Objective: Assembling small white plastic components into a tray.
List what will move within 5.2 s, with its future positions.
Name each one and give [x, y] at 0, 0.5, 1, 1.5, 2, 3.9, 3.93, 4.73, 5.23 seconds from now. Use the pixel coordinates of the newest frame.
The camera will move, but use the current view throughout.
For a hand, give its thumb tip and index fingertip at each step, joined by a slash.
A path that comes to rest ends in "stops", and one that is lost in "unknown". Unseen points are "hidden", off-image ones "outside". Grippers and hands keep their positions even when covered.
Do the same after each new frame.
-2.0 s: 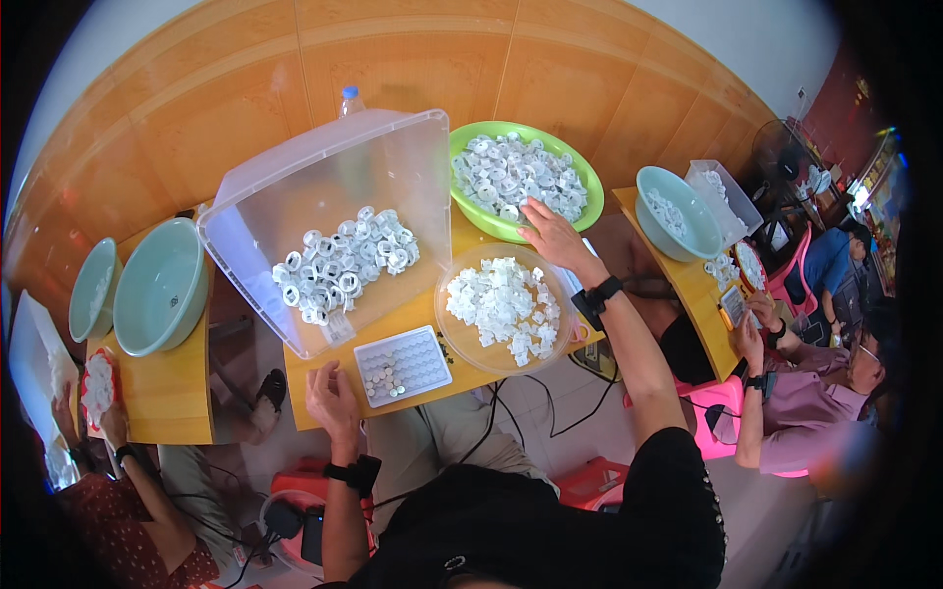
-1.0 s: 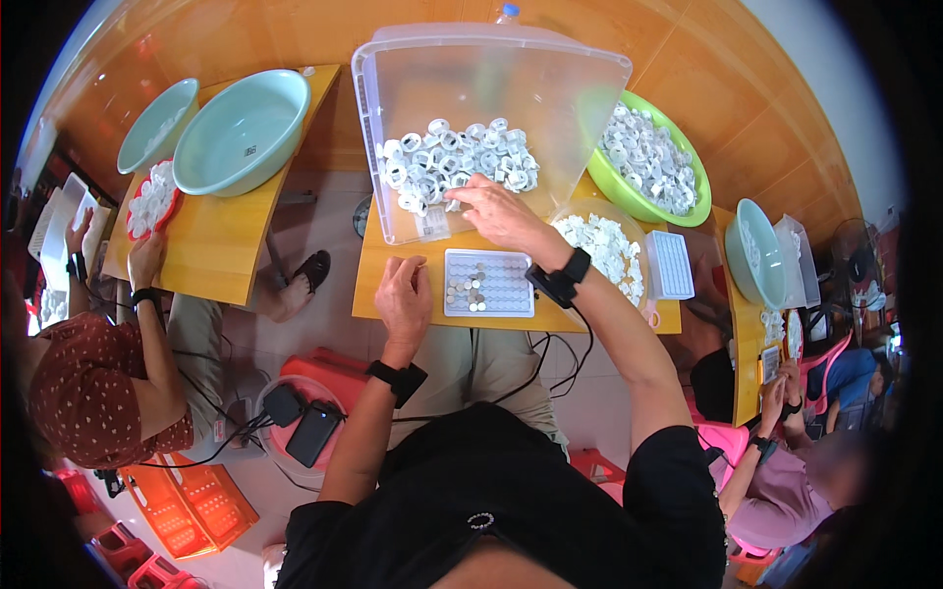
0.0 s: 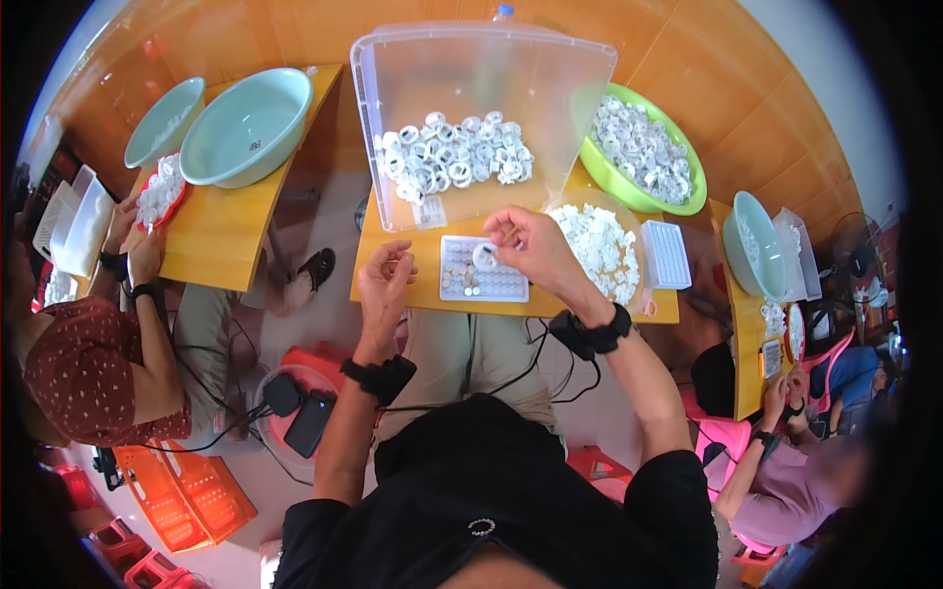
round white plastic housing: [485, 258] [480, 358] [452, 323] [454, 316] [468, 316] [462, 314] [462, 313] [474, 318] [489, 324]
silver button battery: hidden hidden hidden [475, 269] [472, 319] [463, 313] [463, 313] hidden hidden
left hand: [411, 254]/[411, 245] [472, 346]/[486, 337] [438, 321]/[455, 309] [439, 319]/[452, 305] [459, 322]/[469, 307] [450, 314]/[460, 301] [450, 314]/[461, 302] [467, 319]/[478, 304] [480, 324]/[493, 312]
right hand: [497, 254]/[489, 233] [495, 345]/[480, 322] [480, 252]/[477, 250] [486, 275]/[484, 272] [484, 322]/[479, 310] [476, 312]/[475, 303] [476, 314]/[474, 304] [484, 323]/[482, 313] [493, 324]/[499, 320]

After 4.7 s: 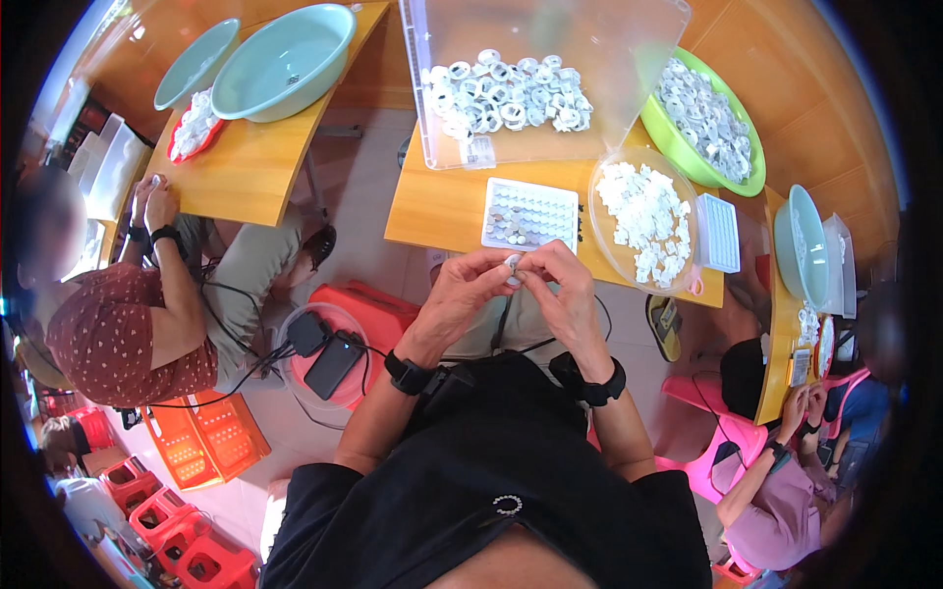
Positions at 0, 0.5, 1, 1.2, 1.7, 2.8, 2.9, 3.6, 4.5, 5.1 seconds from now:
round white plastic housing: [513, 269] [528, 277] [518, 277] [518, 275] [521, 283] [513, 286] [513, 286] [521, 278] [528, 285] [526, 290]
small white plastic cover: hidden hidden hidden hidden hidden hidden hidden [608, 264] [532, 277] hidden
left hand: [505, 269]/[518, 255] [518, 276]/[533, 265] [505, 273]/[520, 261] [504, 269]/[521, 259] [506, 276]/[521, 266] [499, 280]/[515, 270] [499, 279]/[515, 269] [505, 264]/[526, 264] [517, 273]/[532, 265] [519, 275]/[535, 270]
right hand: [523, 275]/[522, 265] [532, 278]/[539, 274] [590, 263]/[594, 259] [645, 272]/[650, 266] [633, 275]/[642, 267] [629, 266]/[632, 256] [629, 265]/[632, 255] [611, 268]/[612, 258] [541, 287]/[542, 276] [539, 289]/[541, 285]

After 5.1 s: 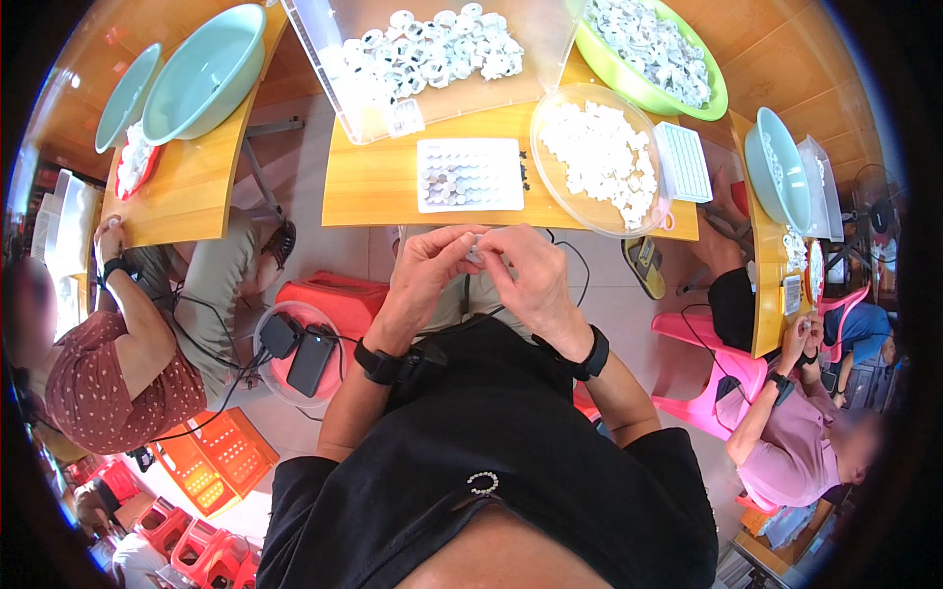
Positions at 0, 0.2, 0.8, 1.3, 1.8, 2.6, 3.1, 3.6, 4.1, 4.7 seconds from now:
round white plastic housing: [476, 252] [479, 246] [475, 245] [482, 246] [486, 243] [490, 237] [492, 238] [485, 237] [486, 237] [480, 231]
left hand: [467, 237]/[484, 229] [469, 238]/[483, 229] [466, 238]/[481, 226] [478, 251]/[489, 234] [487, 244]/[493, 232] [473, 235]/[488, 223] [478, 244]/[491, 224] [471, 238]/[487, 221] stops
right hand: [489, 250]/[488, 245] [487, 245]/[489, 237] [488, 248]/[490, 243] [492, 245]/[499, 239] [497, 244]/[500, 238] [498, 235]/[503, 228] [492, 246]/[499, 224] [490, 243]/[495, 223] stops

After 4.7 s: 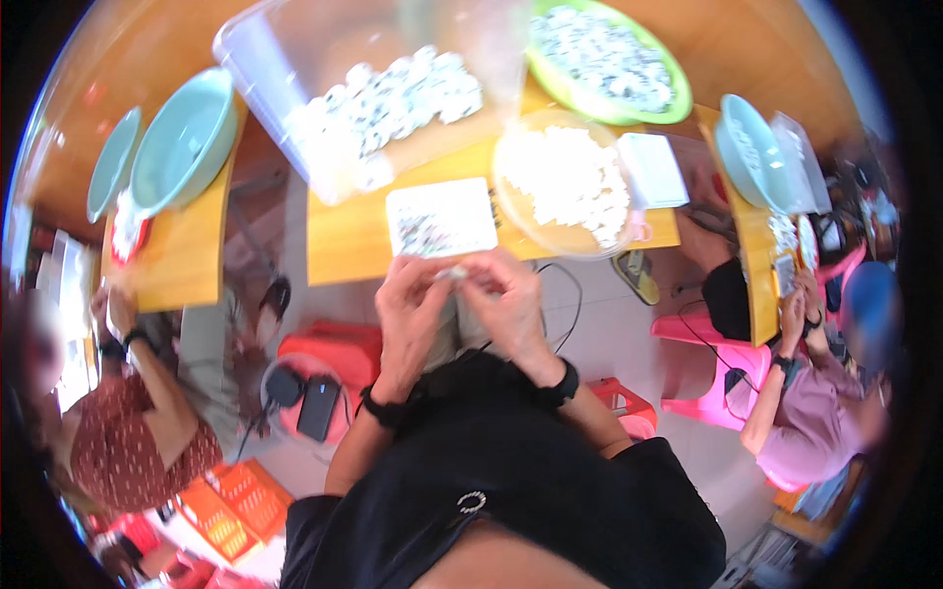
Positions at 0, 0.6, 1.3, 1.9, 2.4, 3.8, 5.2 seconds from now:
round white plastic housing: hidden hidden hidden hidden [396, 126] [427, 279] [417, 287]
left hand: [446, 281]/[449, 266] [444, 278]/[449, 266] [358, 227]/[354, 217] [366, 226]/[362, 216] [369, 224]/[349, 208] [426, 277]/[416, 269] [396, 280]/[417, 277]
right hand: [461, 280]/[463, 266] [458, 277]/[467, 268] [656, 120]/[655, 115] [518, 138]/[512, 128] [406, 133]/[401, 127] [435, 299]/[428, 262] [441, 233]/[442, 228]

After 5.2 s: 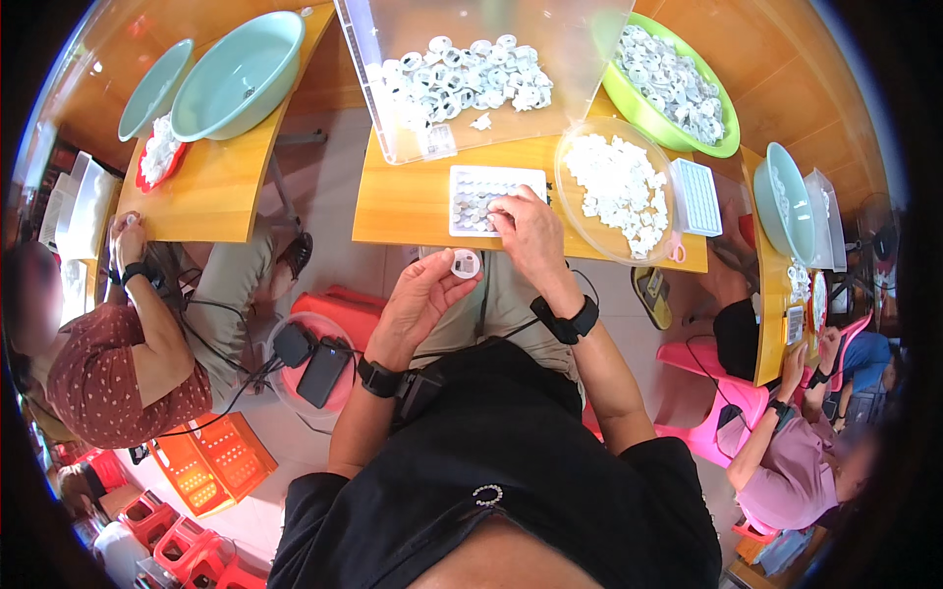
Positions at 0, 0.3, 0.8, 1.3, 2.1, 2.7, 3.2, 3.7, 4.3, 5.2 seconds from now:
silver button battery: hidden [490, 217] [472, 264] hidden hidden hidden hidden hidden hidden hidden
silver button battery: hidden hidden hidden hidden hidden hidden hidden [488, 225] [471, 257] hidden
left hand: [444, 252]/[465, 254] [443, 252]/[464, 253] [452, 254]/[468, 248] [459, 257]/[473, 251] [462, 260]/[477, 256] [465, 260]/[478, 255] [451, 258]/[465, 251] [440, 247]/[457, 243] [451, 249]/[462, 241] [451, 244]/[461, 239]
right hand: [495, 216]/[497, 212] [496, 219]/[497, 216] [482, 265]/[483, 258] [484, 267]/[486, 260] [488, 274]/[490, 263] [490, 273]/[490, 264] [501, 234]/[502, 226] [494, 226]/[495, 222] [481, 261]/[481, 251] [476, 257]/[479, 250]

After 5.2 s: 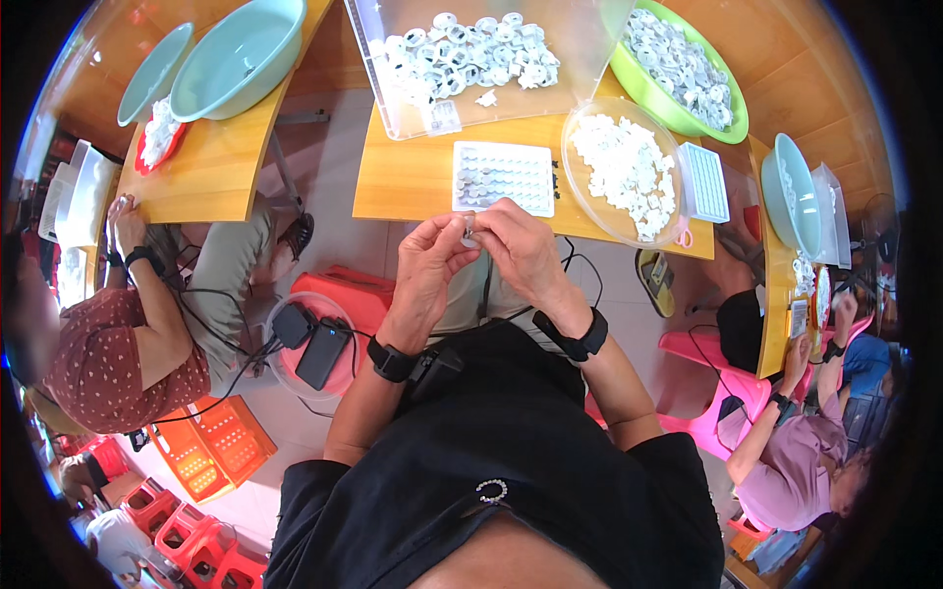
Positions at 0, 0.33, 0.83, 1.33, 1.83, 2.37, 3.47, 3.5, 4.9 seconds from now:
round white plastic housing: [470, 231] [476, 235] [479, 237] [487, 242] [480, 251] [485, 248] [501, 257] [500, 257] [508, 250]
small white plastic cover: hidden hidden hidden hidden [592, 200] [599, 189] [503, 251] stops
left hand: [454, 220]/[464, 215] [461, 223]/[473, 219] [468, 226]/[480, 220] [473, 231]/[486, 227] [465, 237]/[479, 234] [468, 236]/[483, 231] [487, 240]/[502, 235] [488, 240]/[503, 235] [501, 246]/[510, 235]
right hand: [480, 233]/[483, 226] [486, 236]/[487, 227] [486, 233]/[493, 227] [569, 195]/[570, 192] [599, 200]/[595, 191] [600, 193]/[600, 183] [517, 251]/[512, 244] [517, 250]/[513, 244] [521, 248]/[526, 239]

